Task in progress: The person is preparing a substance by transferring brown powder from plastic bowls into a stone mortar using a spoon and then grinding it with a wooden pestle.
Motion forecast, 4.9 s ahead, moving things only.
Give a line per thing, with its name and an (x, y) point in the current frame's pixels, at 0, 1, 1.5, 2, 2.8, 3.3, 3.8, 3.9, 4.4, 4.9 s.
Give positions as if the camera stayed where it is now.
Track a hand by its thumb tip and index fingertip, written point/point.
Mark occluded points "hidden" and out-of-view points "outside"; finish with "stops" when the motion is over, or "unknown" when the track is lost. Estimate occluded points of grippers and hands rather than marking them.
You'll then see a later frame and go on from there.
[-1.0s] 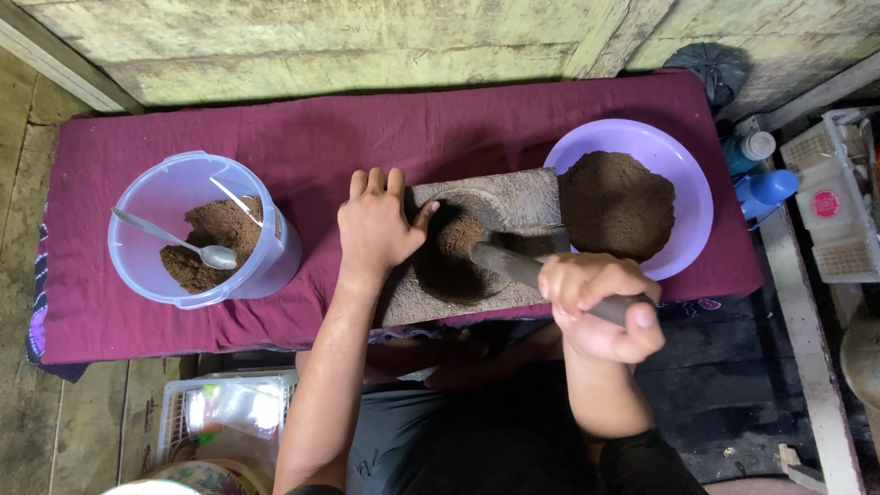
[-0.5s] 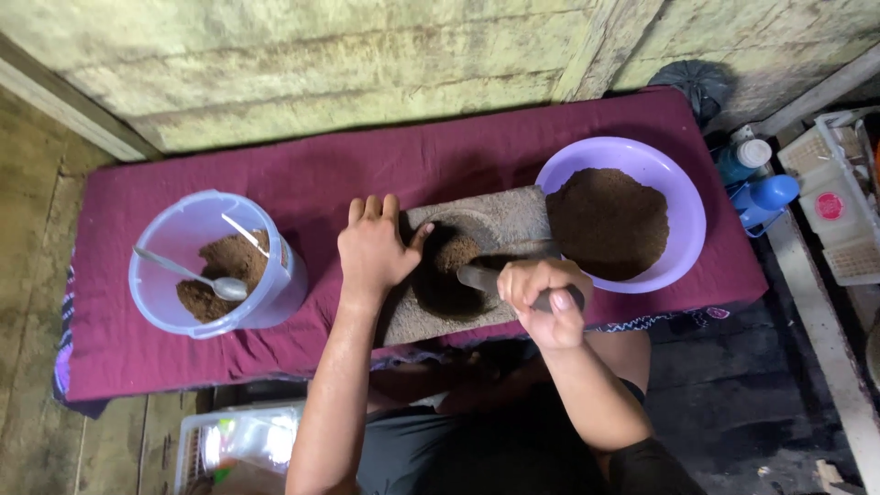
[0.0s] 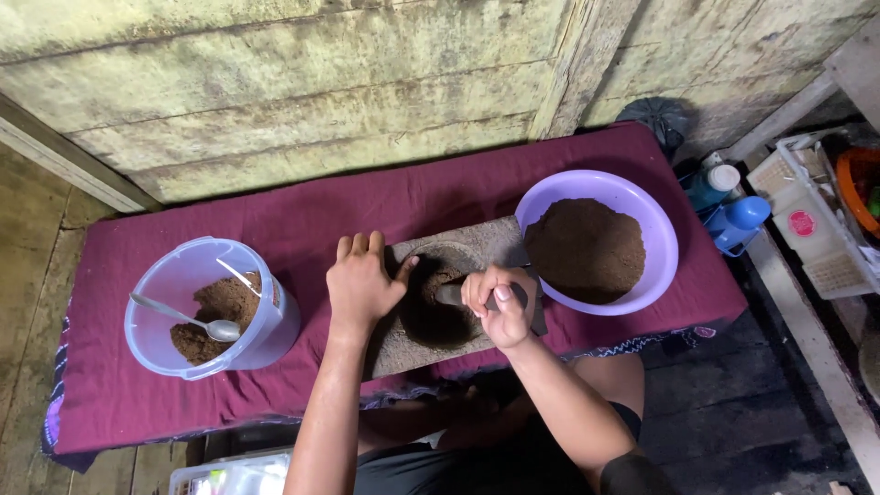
dark wooden pestle: (476, 294) (485, 310) (473, 300) (467, 292) (468, 288) (469, 292) (488, 314) (491, 315) (482, 303) (473, 305)
right hand: (498, 286)/(483, 307) (518, 321)/(497, 338) (499, 299)/(484, 316) (479, 286)/(469, 306) (477, 276)/(467, 300) (472, 290)/(463, 312) (511, 327)/(496, 339) (531, 343)/(500, 348) (511, 301)/(491, 318) (491, 312)/(477, 326)

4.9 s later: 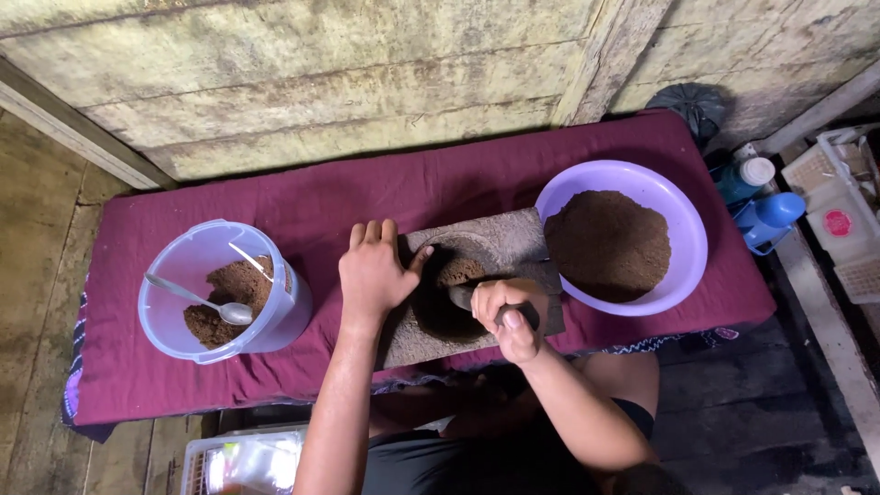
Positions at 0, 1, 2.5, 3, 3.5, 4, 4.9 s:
dark wooden pestle: (488, 304) (509, 305) (484, 303) (529, 332) (523, 322) (504, 317) (502, 271)
right hand: (507, 313)/(491, 326) (548, 324)/(517, 334) (482, 300)/(478, 320) (567, 355)/(532, 355) (550, 336)/(525, 344) (514, 330)/(500, 342) (527, 265)/(503, 280)

